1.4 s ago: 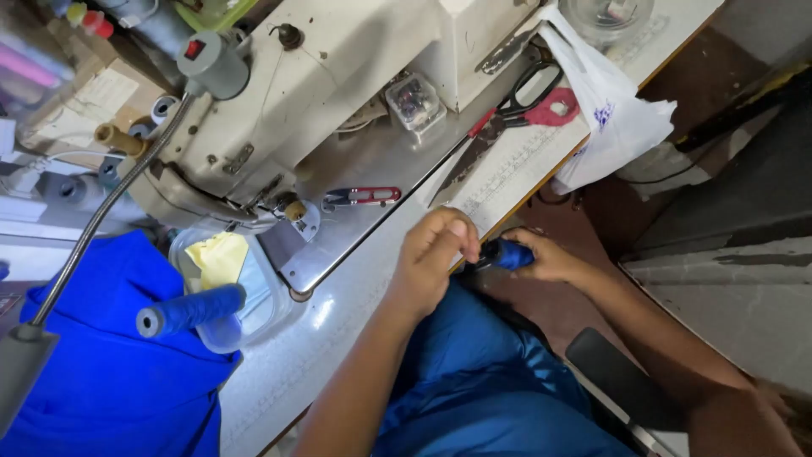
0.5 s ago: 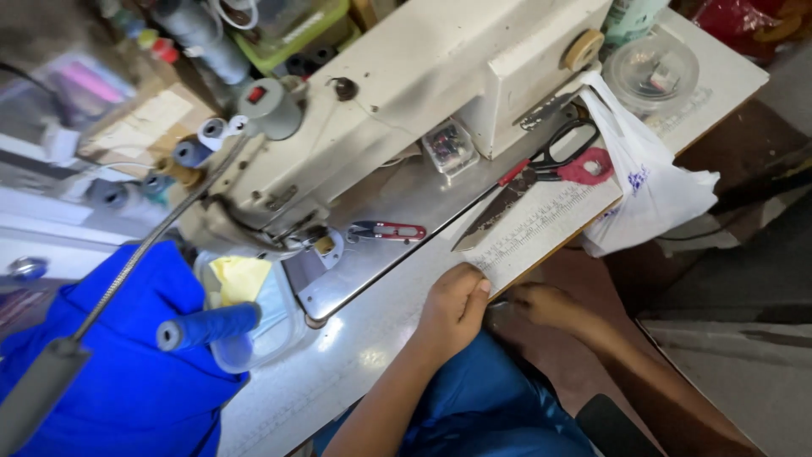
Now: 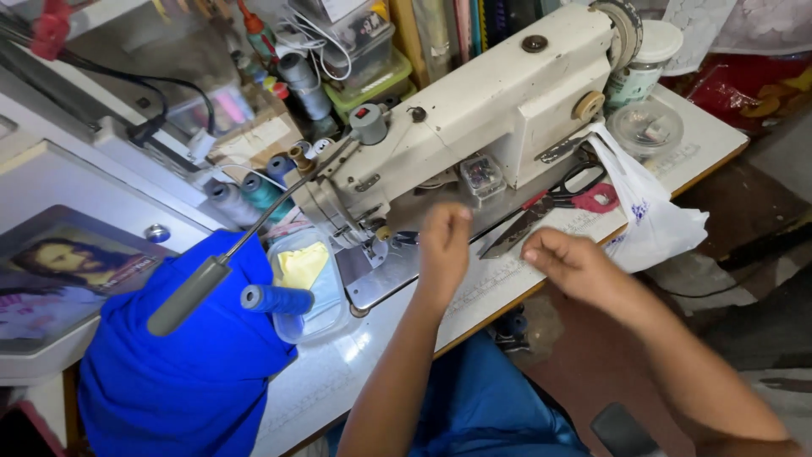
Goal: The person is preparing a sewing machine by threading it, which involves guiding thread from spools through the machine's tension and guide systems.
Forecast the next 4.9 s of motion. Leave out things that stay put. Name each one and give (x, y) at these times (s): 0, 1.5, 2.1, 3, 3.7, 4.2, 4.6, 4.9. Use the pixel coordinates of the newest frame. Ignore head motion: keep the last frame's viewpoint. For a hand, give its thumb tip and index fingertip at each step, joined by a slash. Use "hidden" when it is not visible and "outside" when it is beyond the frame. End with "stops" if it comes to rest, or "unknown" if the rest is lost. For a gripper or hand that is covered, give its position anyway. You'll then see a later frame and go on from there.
thin strand of sewing thread: (497, 235) (408, 240) (398, 235) (408, 202) (407, 199) (410, 202) (412, 202) (404, 197)
left hand: (463, 212)/(468, 218) (405, 256)/(417, 245) (389, 238)/(401, 243) (387, 194)/(398, 199) (408, 200)/(386, 203) (406, 205)/(394, 211) (407, 206)/(387, 204) (382, 201)/(394, 187)
right hand: (525, 252)/(524, 259) (406, 232)/(406, 238) (400, 233)/(404, 231) (405, 202)/(412, 205) (408, 198)/(421, 207) (400, 197)/(416, 202) (406, 195)/(423, 197) (408, 188)/(422, 193)

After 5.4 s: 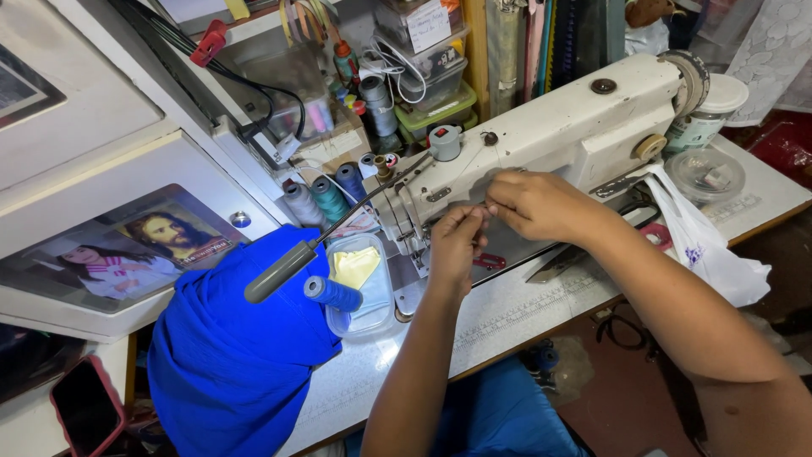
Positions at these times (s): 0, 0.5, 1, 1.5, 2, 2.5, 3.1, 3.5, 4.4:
left hand: (478, 212)/(490, 212) (488, 217)/(493, 216) (477, 216)/(485, 216) (496, 216)/(505, 218) (498, 220)/(503, 219) (491, 213)/(496, 216) (484, 216)/(489, 216) (479, 216)/(484, 218) (474, 214)/(482, 218)
right hand: (489, 206)/(502, 211) (492, 207)/(501, 211) (506, 206)/(510, 209) (503, 210)/(511, 213) (501, 212)/(507, 215) (503, 210)/(507, 211) (508, 208)/(509, 209) (496, 215)/(500, 213) (492, 217)/(503, 221)

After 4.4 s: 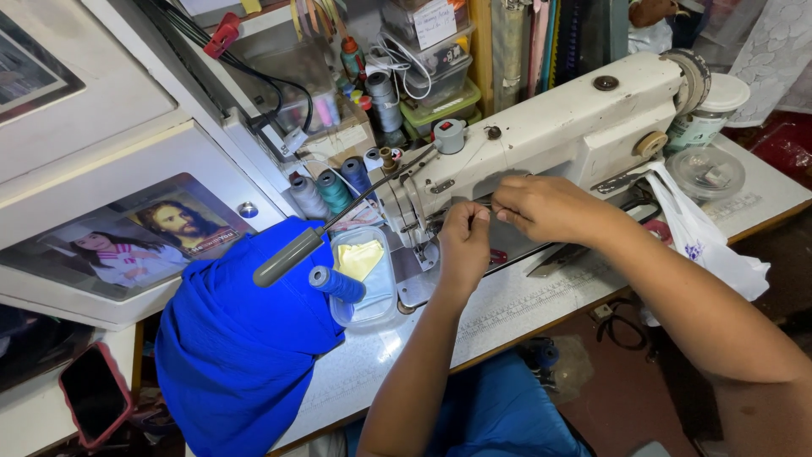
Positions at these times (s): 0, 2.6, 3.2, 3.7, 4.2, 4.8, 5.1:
red thread snips: (497, 256) (497, 256) (497, 256) (497, 256) (469, 247) (478, 246) (473, 280)
thin strand of sewing thread: (490, 208) hidden hidden (447, 333) (428, 251) (432, 264) (440, 288)
left hand: (479, 210)/(487, 214) outside/(339, 439) (459, 311)/(458, 297) (438, 325)/(446, 324) (432, 247)/(419, 252) (433, 261)/(432, 270) (439, 286)/(437, 295)
right hand: (497, 212)/(507, 217) (429, 330)/(438, 333) unknown

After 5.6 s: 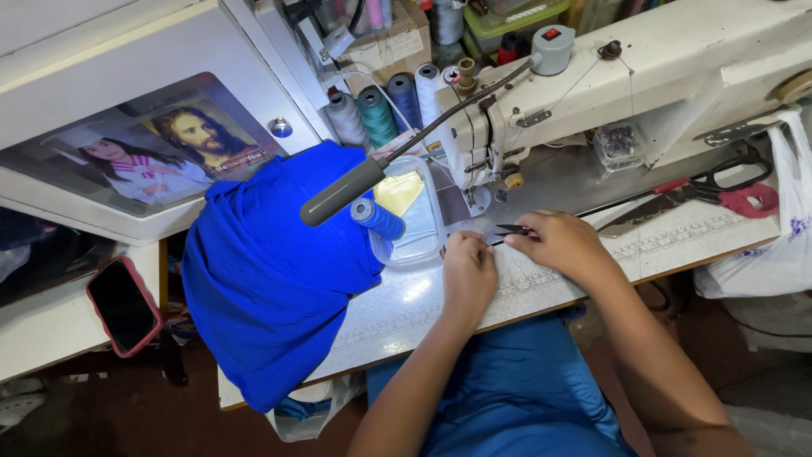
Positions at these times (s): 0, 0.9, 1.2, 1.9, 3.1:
red thread snips: (523, 231) (510, 202) (556, 182) (570, 183) (570, 183)
thin strand of sewing thread: (490, 244) hidden hidden (538, 254) hidden
left hand: (487, 247)/(487, 256) (505, 272)/(503, 277) (514, 278)/(521, 257) (474, 338)/(475, 355) (423, 252)/(429, 247)
right hand: (508, 240)/(515, 234) (502, 211)/(506, 201) (552, 192)/(554, 170) (528, 320)/(510, 300) (501, 319)/(494, 284)

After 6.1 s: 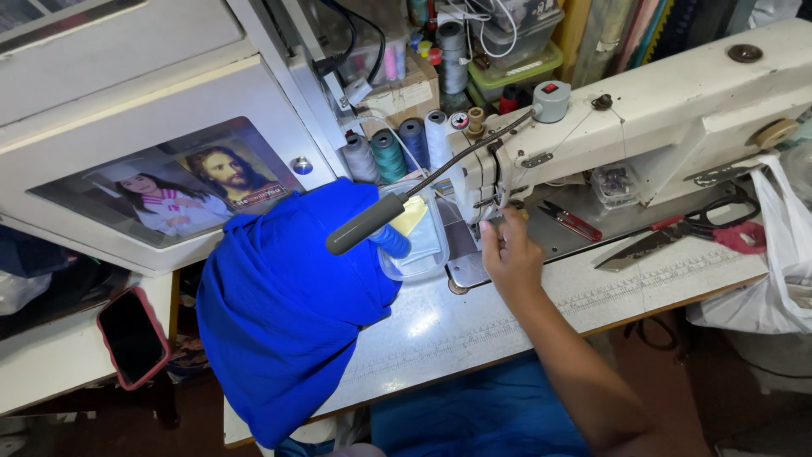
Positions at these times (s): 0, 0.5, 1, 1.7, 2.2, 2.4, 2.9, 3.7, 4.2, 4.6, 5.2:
thin strand of sewing thread: (495, 218) (490, 212) (466, 255) (482, 227) (485, 229) (485, 230) (484, 233) (510, 253) (497, 243) (495, 241) (485, 238)
right hand: (486, 225)/(501, 209) (486, 217)/(490, 213) (470, 254)/(468, 253) (493, 222)/(502, 218) (491, 226)/(499, 212) (490, 223)/(498, 211) (485, 255)/(493, 255) (508, 250)/(511, 246) (486, 229)/(491, 229) (497, 248)/(492, 250) (485, 254)/(501, 258)

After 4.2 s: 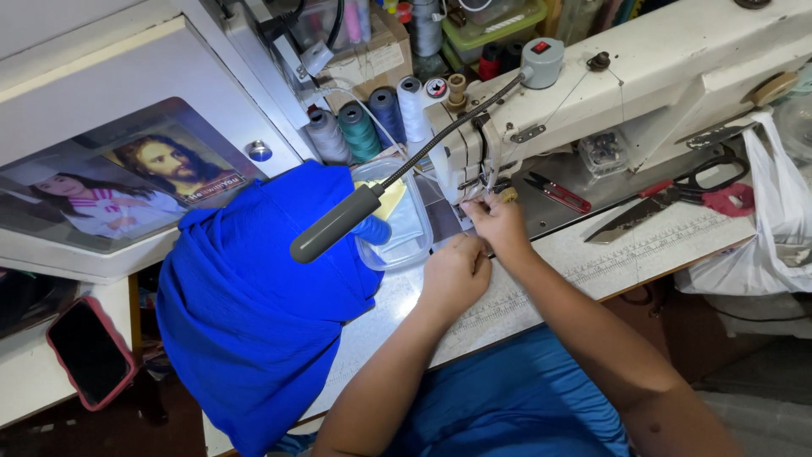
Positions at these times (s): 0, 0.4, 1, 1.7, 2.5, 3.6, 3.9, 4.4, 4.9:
thin strand of sewing thread: (480, 221) (478, 222) (467, 220) (533, 293) (585, 217) (577, 161) (581, 162) (568, 232) (536, 252)
left hand: (484, 257)/(483, 254) (474, 234)/(484, 225) (457, 221)/(464, 205) (536, 291)/(537, 287) (534, 296)/(539, 299) (526, 294)/(531, 301) (525, 290)/(528, 297) (503, 277)/(511, 277) (515, 274)/(520, 277)
right hand: (466, 206)/(472, 206) (479, 227)/(475, 229) (467, 235)/(484, 238) (542, 306)/(549, 314) (639, 145)/(648, 117) (622, 15)/(634, 35) (640, 19)/(647, 38) (633, 188)/(629, 189) (561, 245)/(556, 233)

